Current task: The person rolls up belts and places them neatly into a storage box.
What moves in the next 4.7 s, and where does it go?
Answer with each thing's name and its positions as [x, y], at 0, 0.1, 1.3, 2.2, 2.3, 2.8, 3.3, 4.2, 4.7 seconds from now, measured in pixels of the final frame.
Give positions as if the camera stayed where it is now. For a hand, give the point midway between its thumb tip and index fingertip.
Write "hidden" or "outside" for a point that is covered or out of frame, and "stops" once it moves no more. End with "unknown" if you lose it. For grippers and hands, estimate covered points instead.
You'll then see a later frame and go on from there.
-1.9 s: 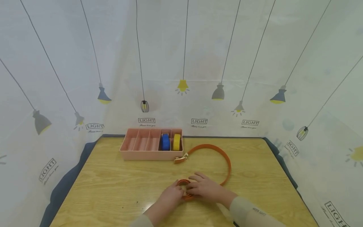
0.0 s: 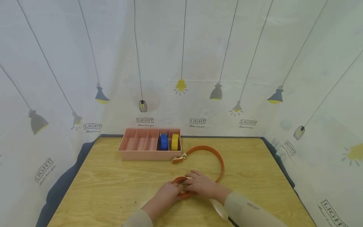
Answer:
orange belt: [220, 176] [220, 176] [216, 180] [211, 175] [210, 174] [211, 175] [211, 177] [208, 172] [208, 174]
left hand: [181, 193] [181, 193] [183, 193] [179, 201] [179, 200] [183, 192] [186, 190] [183, 195] [181, 187]

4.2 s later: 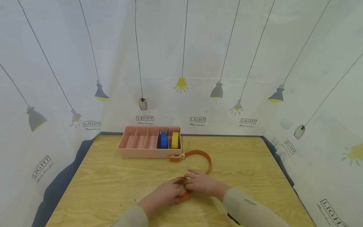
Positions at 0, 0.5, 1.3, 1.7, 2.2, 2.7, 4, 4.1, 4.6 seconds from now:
orange belt: [208, 171] [208, 172] [208, 172] [207, 171] [204, 168] [203, 171] [186, 179] stops
left hand: [183, 193] [181, 186] [181, 188] [178, 192] [179, 190] [184, 185] [180, 194] stops

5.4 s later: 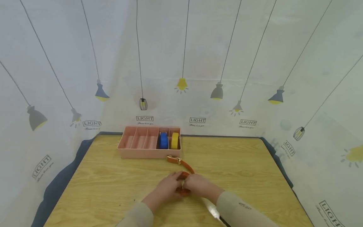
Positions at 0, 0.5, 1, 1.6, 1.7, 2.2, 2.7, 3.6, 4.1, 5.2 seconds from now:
orange belt: [185, 175] [184, 176] [185, 181] [185, 181] [184, 181] [185, 178] [185, 178] [185, 187] [184, 187] [183, 191]
left hand: [183, 191] [181, 191] [180, 195] [180, 195] [180, 195] [185, 188] [185, 182] [185, 180] [179, 179] [183, 177]

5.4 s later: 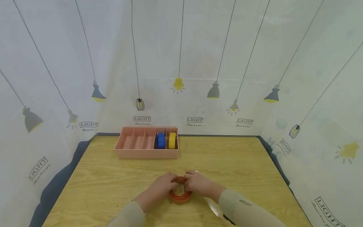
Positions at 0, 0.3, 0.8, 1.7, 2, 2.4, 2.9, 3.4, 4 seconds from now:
orange belt: [180, 190] [181, 189] [180, 189] [174, 171] [172, 173] [172, 171] [158, 156] [149, 144] [148, 136]
right hand: [186, 186] [186, 186] [186, 182] [180, 163] [177, 162] [174, 159] [175, 156] [172, 157] [172, 159]

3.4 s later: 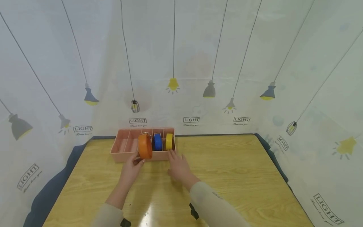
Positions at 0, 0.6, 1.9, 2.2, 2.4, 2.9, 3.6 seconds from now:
orange belt: [145, 146] [144, 138] stops
left hand: [147, 154] [145, 143] [147, 146] unknown

